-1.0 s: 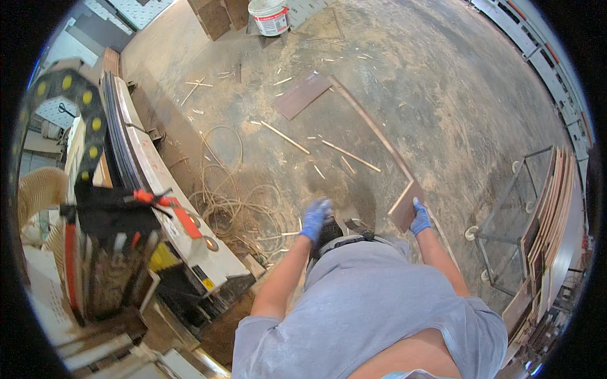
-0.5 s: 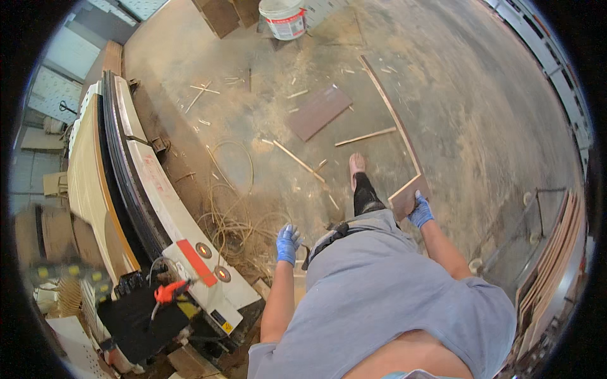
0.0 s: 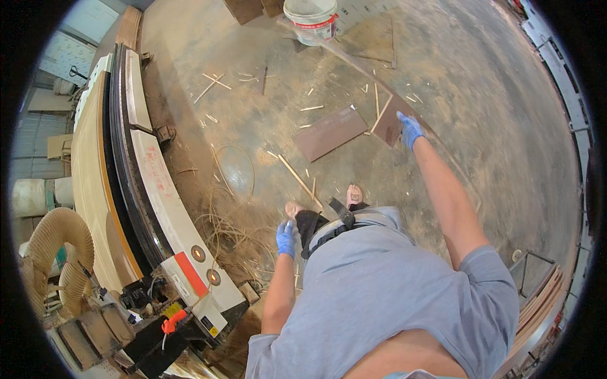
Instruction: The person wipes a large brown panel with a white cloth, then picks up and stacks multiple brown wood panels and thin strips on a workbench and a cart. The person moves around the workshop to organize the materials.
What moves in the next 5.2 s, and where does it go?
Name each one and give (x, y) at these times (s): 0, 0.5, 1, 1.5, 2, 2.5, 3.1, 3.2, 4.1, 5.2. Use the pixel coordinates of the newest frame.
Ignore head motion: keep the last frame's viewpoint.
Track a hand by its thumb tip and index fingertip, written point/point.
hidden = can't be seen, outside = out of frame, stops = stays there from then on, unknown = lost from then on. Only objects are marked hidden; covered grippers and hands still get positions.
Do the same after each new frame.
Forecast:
brown wood offcut with long thin strip: (390, 118) (370, 83) (370, 83) (370, 83) (370, 83) (370, 83) (370, 83) (370, 83) hidden hidden
left hand: (290, 223)/(287, 220) (268, 229)/(265, 229) (214, 156)/(216, 158) (228, 156)/(229, 159) (228, 95)/(227, 100) (232, 84)/(229, 89) (220, 94)/(221, 101) (216, 102)/(218, 109) (232, 133)/(236, 129) (173, 157)/(182, 170)
right hand: (397, 114)/(401, 116) (342, 132)/(343, 133) (324, 121)/(329, 124) (323, 98)/(328, 102) (339, 79)/(340, 83) (331, 91)/(333, 96) (306, 63)/(311, 67) (284, 50)/(289, 53) (180, 60)/(184, 61) (186, 86)/(188, 83)

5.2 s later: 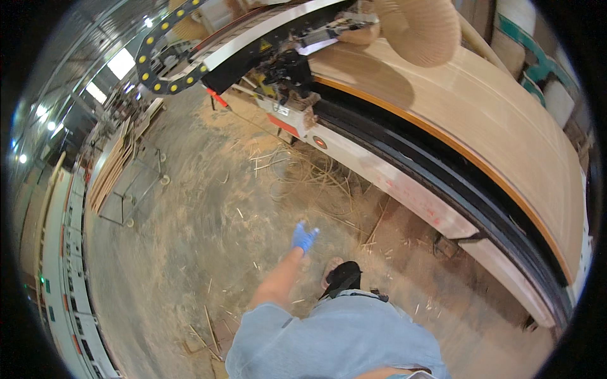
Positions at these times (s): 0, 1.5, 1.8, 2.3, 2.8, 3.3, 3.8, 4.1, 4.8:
orange air blow gun with hose: (216, 97) (254, 146) (410, 234) outside outside hidden hidden hidden hidden
left hand: (317, 231)/(302, 221) (258, 142)/(256, 137) (380, 238)/(385, 227) (427, 346)/(439, 345) (470, 344)/(471, 341) (488, 371)/(489, 365) outside outside/(507, 378) unknown
right hand: (412, 321)/(410, 325) (355, 288)/(357, 291) (390, 299)/(401, 297) outside outside outside outside unknown

